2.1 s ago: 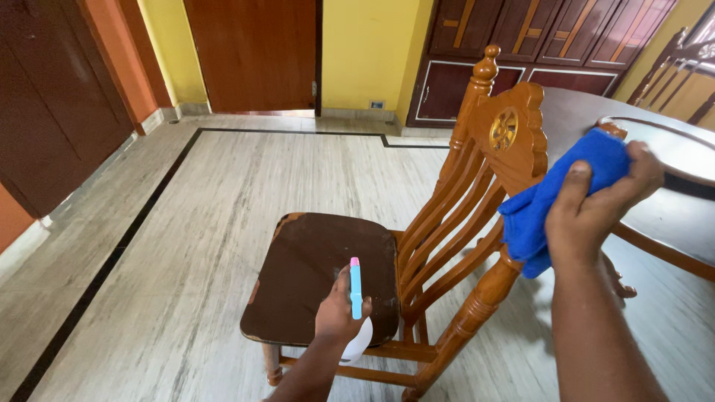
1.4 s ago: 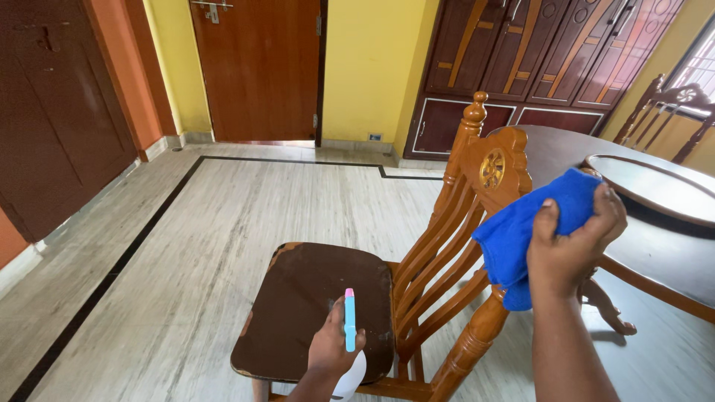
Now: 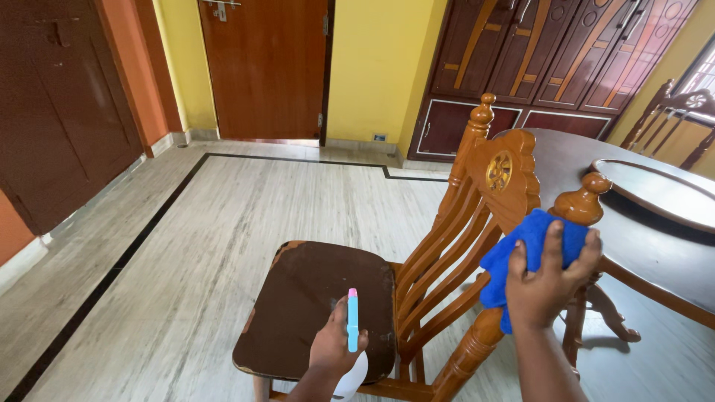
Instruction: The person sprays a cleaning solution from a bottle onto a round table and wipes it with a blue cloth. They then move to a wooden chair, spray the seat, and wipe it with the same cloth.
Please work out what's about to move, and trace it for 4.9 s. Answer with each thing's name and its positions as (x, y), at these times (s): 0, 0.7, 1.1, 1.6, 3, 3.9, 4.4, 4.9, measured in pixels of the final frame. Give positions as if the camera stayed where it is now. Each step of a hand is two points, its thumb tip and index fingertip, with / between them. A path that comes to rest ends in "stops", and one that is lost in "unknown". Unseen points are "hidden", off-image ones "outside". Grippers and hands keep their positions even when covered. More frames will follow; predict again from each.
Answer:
blue cloth: (530, 255) (539, 239) (549, 269) (512, 272) (481, 335) (488, 314) (529, 263) (519, 282)
white spray bottle with blue and pink nozzle: (352, 356) (352, 356) (352, 354) (352, 352) (345, 324) (341, 330) stops
left hand: (364, 333)/(345, 295) (362, 334)/(343, 295) (362, 334)/(343, 295) (362, 331)/(343, 293) (365, 298)/(342, 282) outside unknown
right hand: (521, 247)/(555, 226) (525, 235)/(544, 210) (592, 242)/(610, 223) (528, 252)/(588, 251) (480, 321)/(545, 319) (499, 295)/(561, 296) (541, 246)/(610, 230) (528, 264)/(599, 251)

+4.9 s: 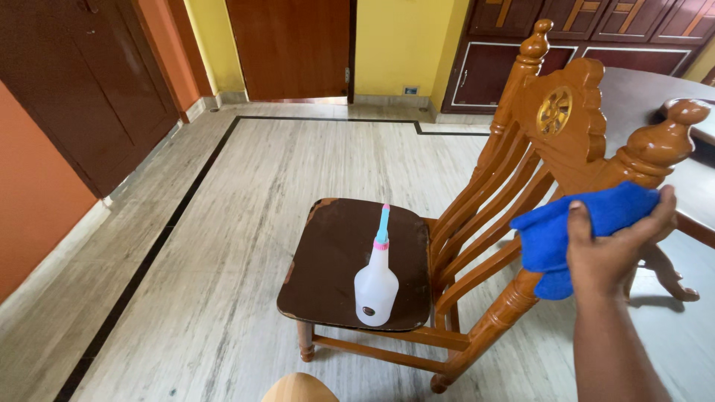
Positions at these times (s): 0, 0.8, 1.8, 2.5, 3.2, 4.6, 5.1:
blue cloth: (570, 232) (549, 250) (521, 289) (518, 290) (517, 291) (552, 248) (527, 276)
white spray bottle with blue and pink nozzle: (377, 280) (378, 275) (382, 282) (385, 290) (383, 300) stops
right hand: (582, 213)/(673, 196) (549, 238)/(629, 234) (530, 266)/(568, 258) (526, 268)/(566, 258) (523, 269)/(566, 257) (560, 231)/(638, 221) (529, 256)/(597, 253)

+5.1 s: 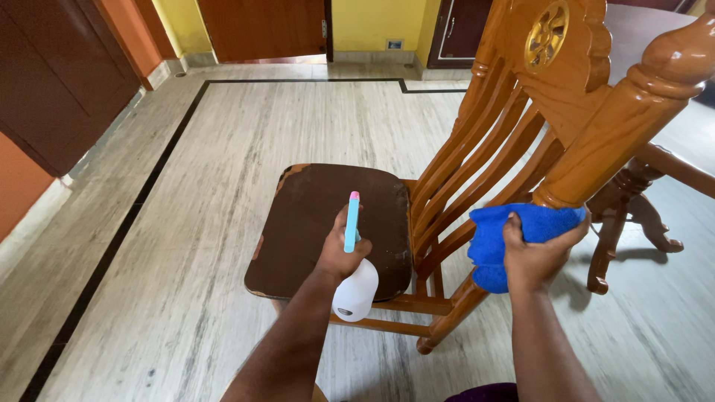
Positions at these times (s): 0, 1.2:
blue cloth: (509, 239) (561, 179)
right hand: (513, 217)/(587, 210) (567, 158)/(684, 131)

